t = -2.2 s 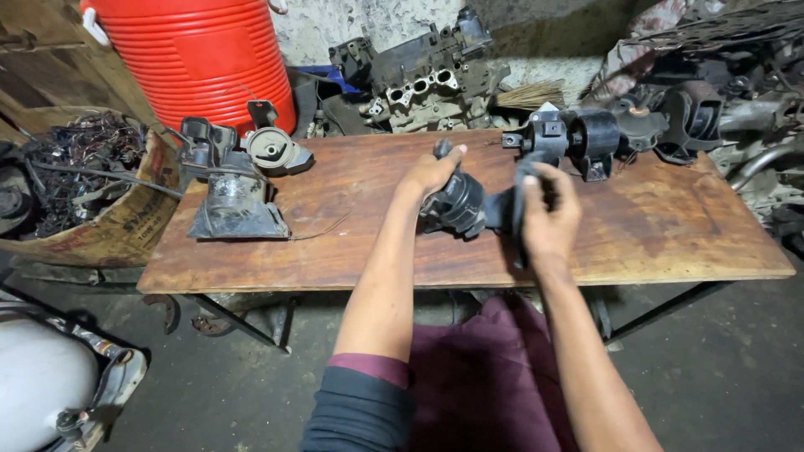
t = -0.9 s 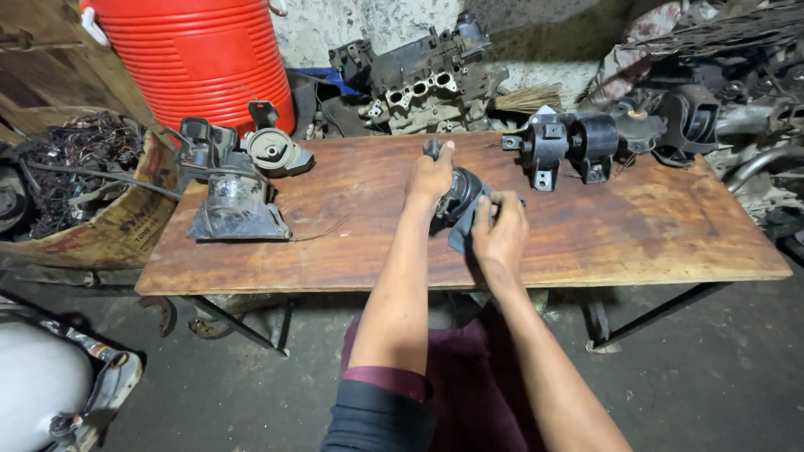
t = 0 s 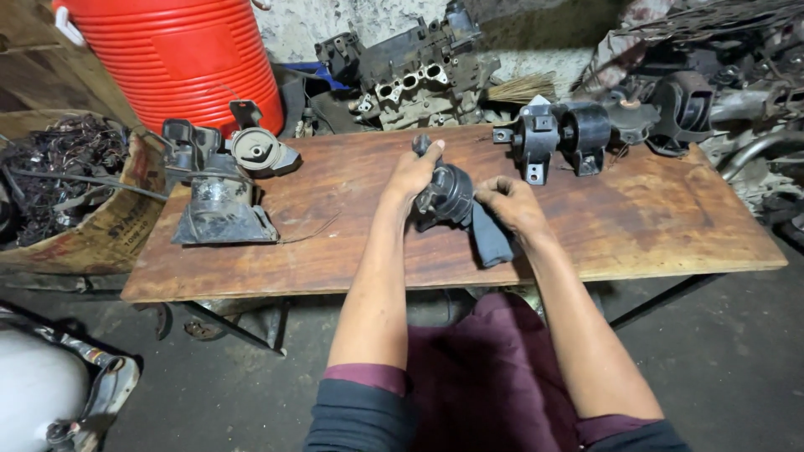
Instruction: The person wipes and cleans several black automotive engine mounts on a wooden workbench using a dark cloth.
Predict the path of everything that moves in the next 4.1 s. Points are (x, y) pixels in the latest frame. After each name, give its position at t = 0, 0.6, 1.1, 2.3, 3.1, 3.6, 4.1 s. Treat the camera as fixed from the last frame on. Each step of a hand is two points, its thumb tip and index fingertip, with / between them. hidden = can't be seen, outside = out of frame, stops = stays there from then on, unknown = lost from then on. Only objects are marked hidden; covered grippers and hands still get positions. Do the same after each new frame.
dark grey cloth: (491, 236) (504, 249) (491, 238) (479, 232) (468, 231) (485, 214) (516, 236)
left hand: (452, 146)/(446, 164) (460, 150)/(449, 169) (459, 150)/(442, 164) (450, 142)/(445, 160) (452, 136)/(431, 159) stops
right hand: (475, 192)/(477, 190) (486, 216)/(473, 214) (507, 194)/(506, 184) (446, 168)/(469, 122) (468, 206)/(477, 164) (436, 269)/(439, 230) (514, 245)/(542, 227)

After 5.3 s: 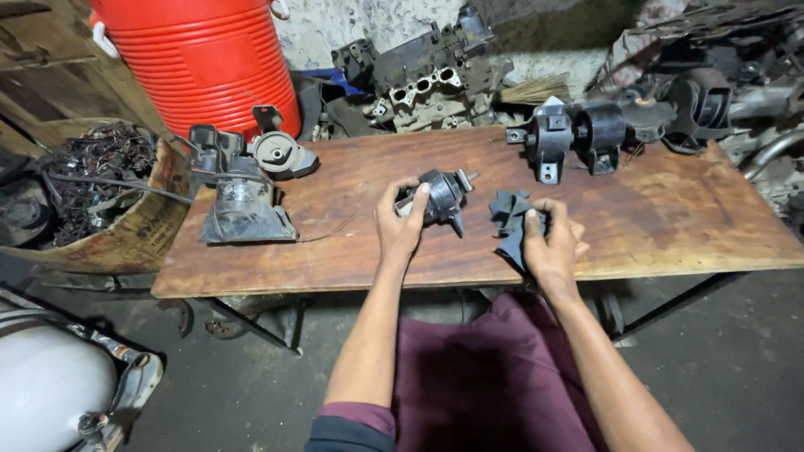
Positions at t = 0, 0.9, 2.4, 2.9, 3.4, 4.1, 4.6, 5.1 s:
black cylindrical engine mount: (441, 197) (451, 210) stops
dark grey cloth: (514, 226) (498, 218) (482, 226) (494, 234) (486, 215) (484, 229) (483, 235) (484, 220)
left hand: (429, 186)/(420, 182) (439, 156)/(420, 175) (426, 167)/(430, 186) (431, 163)/(427, 178) (430, 166)/(429, 179) stops
right hand: (532, 216)/(537, 210) (511, 189)/(518, 179) (475, 236)/(483, 217) (505, 240)/(495, 232) (482, 222)/(479, 206) (491, 226)/(476, 199) (482, 227)/(474, 197) (478, 227)/(473, 208)

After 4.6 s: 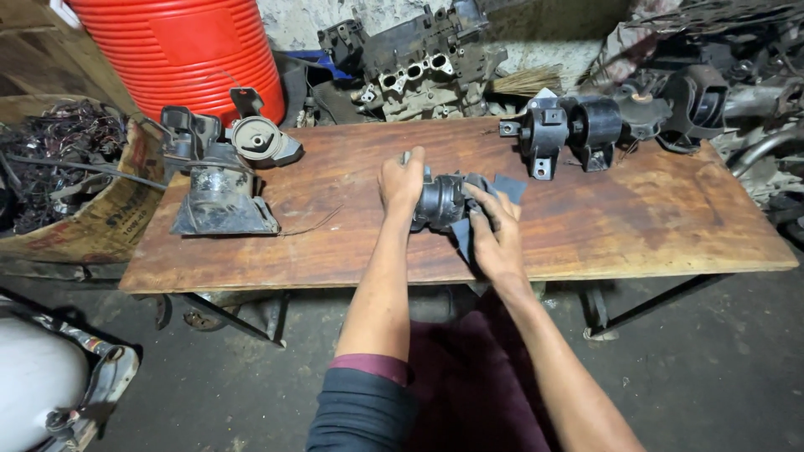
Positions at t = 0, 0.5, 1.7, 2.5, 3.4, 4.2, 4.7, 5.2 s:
dark grey cloth: (475, 223) (476, 209) (472, 239) (473, 234) (475, 225) (479, 229) (482, 240) (506, 221)
right hand: (474, 215)/(466, 185) (470, 216)/(465, 196) (471, 205)/(461, 184) (472, 210)/(469, 185) (478, 240)/(473, 206) (464, 254)/(480, 239) (475, 262)/(480, 260) (529, 220)/(531, 214)

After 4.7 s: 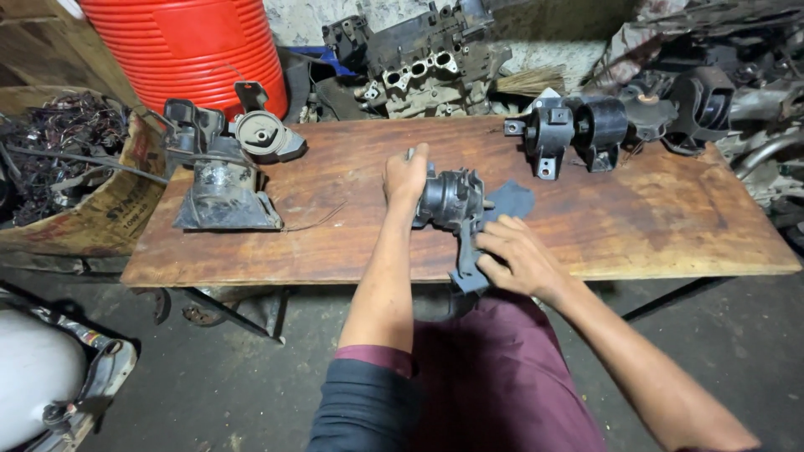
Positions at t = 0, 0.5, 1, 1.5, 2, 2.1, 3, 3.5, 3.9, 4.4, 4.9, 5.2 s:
black cylindrical engine mount: (447, 200) (437, 199) (445, 181) (438, 193) (438, 190) (436, 193) (445, 198) stops
dark grey cloth: (484, 236) (507, 217) (483, 199) (476, 189) (519, 164) (473, 180) (472, 164) (473, 166) (473, 178) (469, 167) stops
left hand: (428, 147)/(422, 161) (412, 151)/(414, 164) (399, 163)/(408, 164) (402, 126)/(426, 137) (395, 134)/(431, 158) (395, 135)/(431, 156) (401, 140)/(437, 162) (401, 137)/(440, 161) (396, 135)/(436, 160) (399, 137)/(437, 163) (404, 138)/(435, 160) (390, 136)/(437, 160)
right hand: (476, 258)/(481, 256) (531, 216)/(532, 211) (481, 193)/(495, 177) (460, 186)/(469, 171) (524, 150)/(538, 135) (475, 173)/(486, 157) (462, 157)/(474, 149) (470, 159)/(483, 156) (471, 170)/(481, 164) (475, 160)/(474, 160) (481, 155)/(477, 154) (472, 150)/(492, 141)

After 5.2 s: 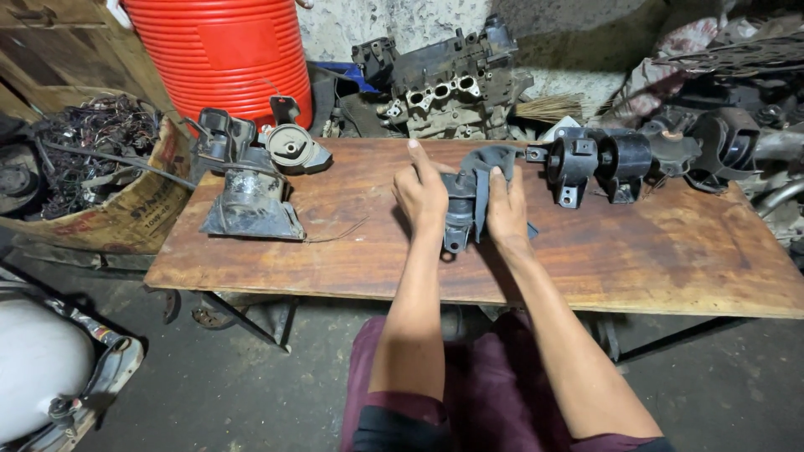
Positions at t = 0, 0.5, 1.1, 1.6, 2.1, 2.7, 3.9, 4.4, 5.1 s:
black cylindrical engine mount: (460, 205) (463, 207) (463, 201) (462, 226) (458, 224) (459, 207) (454, 193) stops
dark grey cloth: (486, 176) (488, 175) (478, 150) (470, 172) (525, 189) (521, 209) (471, 190) (479, 225) (481, 221)
left hand: (415, 145)/(457, 170) (413, 151)/(449, 176) (453, 164)/(453, 179) (475, 185)/(445, 164) (474, 174)/(461, 178) (450, 155)/(439, 173) (435, 167)/(433, 173) stops
right hand: (491, 163)/(510, 156) (496, 164)/(506, 160) (472, 141)/(482, 140) (463, 162)/(468, 171) (554, 159)/(559, 173) (519, 197)/(523, 186) (457, 188)/(474, 177) (480, 236)/(479, 220) (477, 177)/(485, 167)

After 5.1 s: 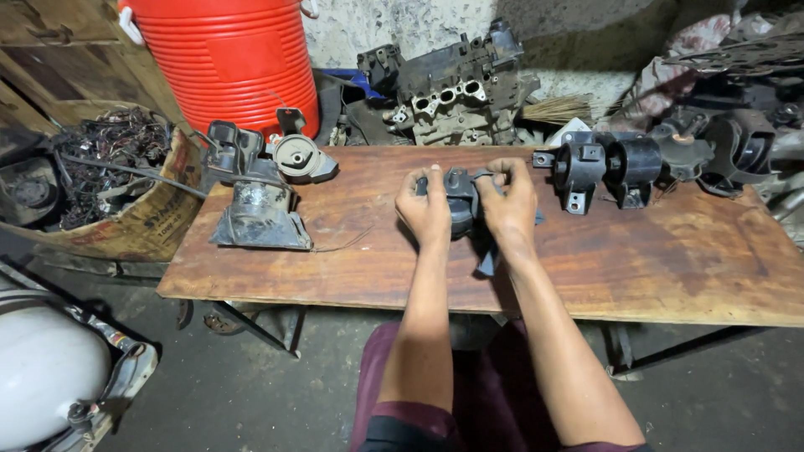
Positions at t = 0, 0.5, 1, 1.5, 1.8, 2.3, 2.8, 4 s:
dark grey cloth: (487, 226) (492, 231) (497, 259) (490, 249) (485, 247) (489, 242) (497, 228) (532, 255)
left hand: (436, 170)/(437, 178) (437, 170)/(436, 176) (438, 167)/(438, 174) (442, 168)/(441, 175) (440, 167)/(443, 175) (447, 161)/(449, 167) (452, 158)/(447, 161) (456, 160)/(455, 165)
right hand: (482, 181)/(490, 172) (487, 173)/(493, 169) (513, 234)/(512, 226) (504, 220)/(505, 202) (473, 243)/(479, 222) (480, 240)/(485, 232) (501, 219)/(511, 199) (543, 233)/(562, 222)

